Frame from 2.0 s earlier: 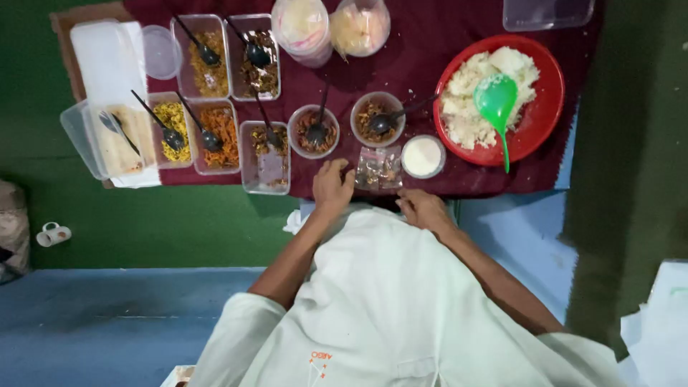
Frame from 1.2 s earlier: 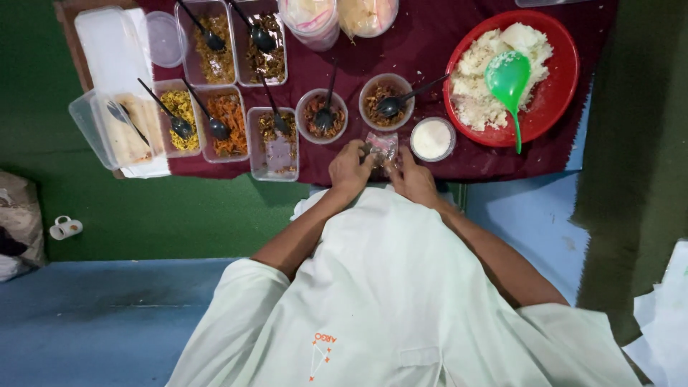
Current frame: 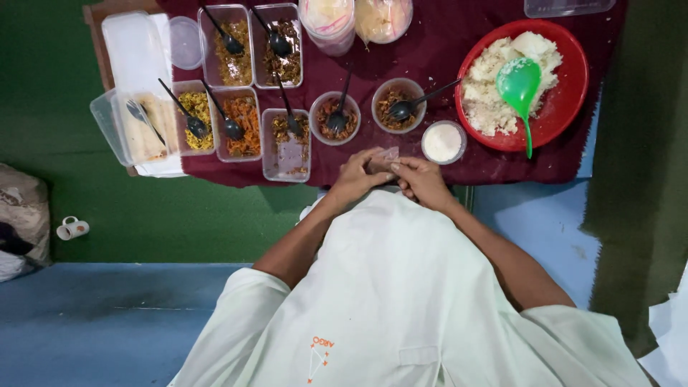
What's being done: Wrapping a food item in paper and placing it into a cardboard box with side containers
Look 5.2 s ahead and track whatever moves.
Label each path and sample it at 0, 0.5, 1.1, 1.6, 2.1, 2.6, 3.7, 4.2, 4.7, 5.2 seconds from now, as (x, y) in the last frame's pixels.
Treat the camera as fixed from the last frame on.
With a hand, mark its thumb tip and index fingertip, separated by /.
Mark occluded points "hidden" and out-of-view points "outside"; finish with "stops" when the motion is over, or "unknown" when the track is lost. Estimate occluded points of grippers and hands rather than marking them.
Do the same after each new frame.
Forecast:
small clear zip bag of food: (384, 163) (394, 168) (412, 162) (409, 160) (414, 168) (429, 168) (631, 242) outside outside outside
small round clear plastic cup: (443, 142) (443, 142) (442, 144) (432, 146) (443, 151) (483, 179) outside outside outside outside
round portion of white rice: (442, 142) (442, 142) (441, 143) (431, 144) (441, 150) (478, 177) (681, 343) outside outside outside
left hand: (393, 177)/(383, 149) (404, 160)/(402, 155) (422, 148)/(424, 142) (414, 141)/(413, 138) (419, 147)/(419, 145) (444, 150)/(441, 151) (643, 245)/(616, 244) outside outside outside
right hand: (393, 166)/(391, 161) (403, 168)/(401, 163) (457, 150)/(459, 145) (443, 152)/(448, 150) (463, 130)/(442, 127) (496, 158)/(467, 148) (685, 368)/(675, 321) outside outside outside

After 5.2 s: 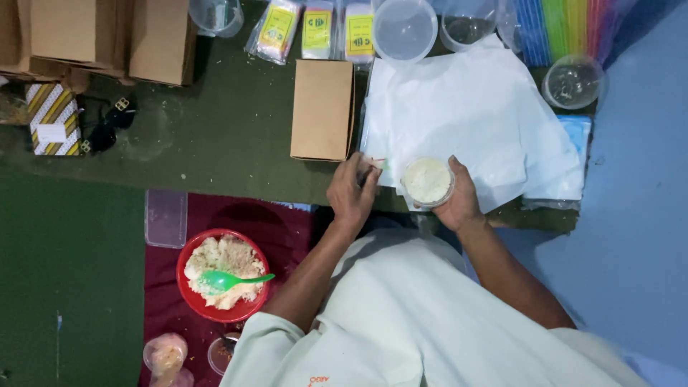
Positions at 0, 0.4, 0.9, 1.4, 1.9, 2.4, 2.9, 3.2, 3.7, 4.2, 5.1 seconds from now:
small round clear plastic cup: (427, 182) (426, 185) (426, 186) (423, 178) (460, 185) (493, 177) (465, 201) (466, 195) (457, 191) (470, 188) (475, 138)
round portion of white rice: (427, 181) (426, 183) (426, 185) (422, 176) (459, 183) (492, 175) (465, 201) (465, 194) (458, 190) (469, 187) (475, 138)
white wrapping paper sheet: (457, 124) (457, 124) (457, 124) (457, 124) (457, 124) (457, 124) (480, 136) (469, 135) (466, 132) (452, 129) (437, 134)
left hand: (378, 170)/(359, 154) (373, 177)/(351, 160) (395, 188)/(381, 165) (384, 191)/(367, 166) (363, 201)/(353, 179) (384, 199)/(381, 186) (391, 167)/(392, 158) (400, 151)/(400, 133) (413, 91)/(383, 69) (383, 114)/(374, 118) (392, 177)/(382, 186)
right hand: (452, 156)/(420, 162) (451, 159)/(420, 164) (450, 156)/(419, 163) (456, 158)/(423, 158) (496, 172)/(467, 161) (529, 153)/(498, 159) (474, 175)/(461, 186) (474, 165)/(454, 172) (473, 161)/(456, 170) (488, 158)/(466, 164) (506, 107)/(477, 123)

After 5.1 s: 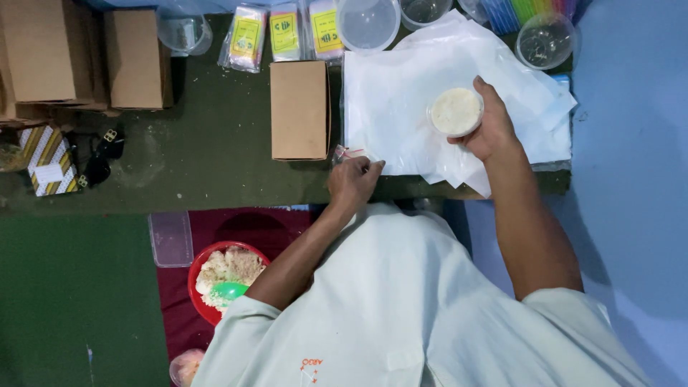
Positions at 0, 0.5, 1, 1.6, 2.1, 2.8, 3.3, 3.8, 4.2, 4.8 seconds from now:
small round clear plastic cup: (456, 112) (462, 111) (417, 124) (419, 123) (419, 125) (426, 124) (413, 126) (417, 122) (421, 123) (415, 123)
round portion of white rice: (456, 112) (462, 111) (413, 124) (415, 123) (417, 125) (426, 124) (421, 123) (417, 122) (421, 123) (415, 123)
left hand: (380, 163)/(372, 174) (377, 167)/(372, 171) (366, 163)/(363, 166) (363, 182)/(362, 174) (390, 152)/(382, 119) (431, 152)/(408, 100) (416, 144)/(407, 101) (416, 149)/(409, 101) (419, 151)/(409, 103) (411, 150)/(407, 102)
right hand: (480, 77)/(456, 97) (494, 84)/(467, 95) (395, 138)/(406, 106) (399, 136)/(418, 100) (411, 135)/(425, 99) (448, 113)/(463, 76) (398, 131)/(415, 96) (401, 157)/(424, 113) (417, 144)/(437, 104) (412, 138)/(416, 96)

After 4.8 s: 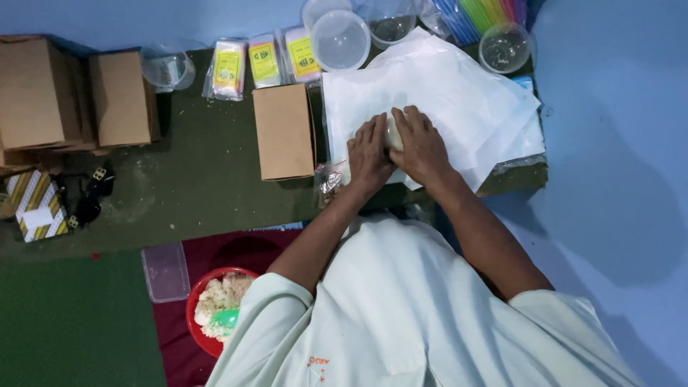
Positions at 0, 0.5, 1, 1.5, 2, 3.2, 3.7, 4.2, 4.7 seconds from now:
small round clear plastic cup: (394, 133) (393, 132) (400, 130) (412, 121) (435, 150) (525, 100) stops
left hand: (394, 159)/(384, 114) (398, 158)/(383, 113) (405, 161)/(378, 112) (403, 162)/(385, 116) (393, 160)/(378, 121) (348, 185)/(346, 171) (353, 186)/(351, 173) (351, 187)/(350, 174) (375, 182)/(369, 151)
right hand: (394, 147)/(392, 108) (392, 146)/(393, 107) (397, 133)/(419, 93) (444, 106)/(414, 101) (481, 129)/(426, 131) (542, 120)/(527, 130) (416, 178)/(419, 159) (412, 174)/(414, 172) (421, 157)/(421, 157)

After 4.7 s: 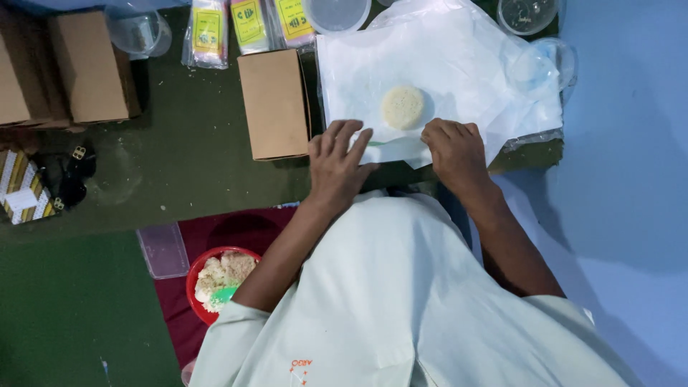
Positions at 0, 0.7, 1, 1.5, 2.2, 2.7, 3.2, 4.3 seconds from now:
white wrapping paper sheet: (402, 95) (402, 89) (404, 88) (403, 91) (408, 84) (410, 86) (411, 82) (405, 86)
left hand: (376, 164)/(371, 131) (377, 118)/(372, 117) (376, 111)/(368, 114) (370, 102)/(360, 107) (416, 136)/(414, 123) (414, 149)/(416, 110) (414, 141)/(410, 107) (417, 139)/(408, 105)
right hand: (427, 135)/(427, 135) (424, 129)/(426, 118) (429, 110)/(428, 104) (432, 103)/(435, 104) (435, 96)/(442, 107) (446, 91)/(447, 93) (449, 61)/(460, 66) (419, 65)/(413, 72)

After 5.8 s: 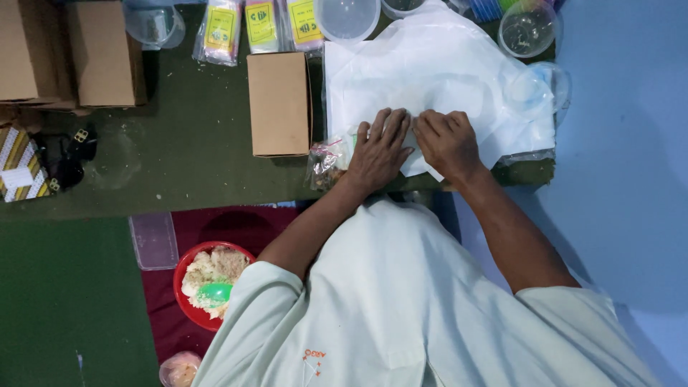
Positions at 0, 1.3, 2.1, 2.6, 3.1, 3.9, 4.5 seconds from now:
right hand: (414, 128)/(415, 119) (443, 87)/(444, 66) (437, 101)/(456, 68) (451, 103)/(475, 70) (459, 93)/(474, 80) (476, 87)/(500, 54) (469, 101)/(471, 94)

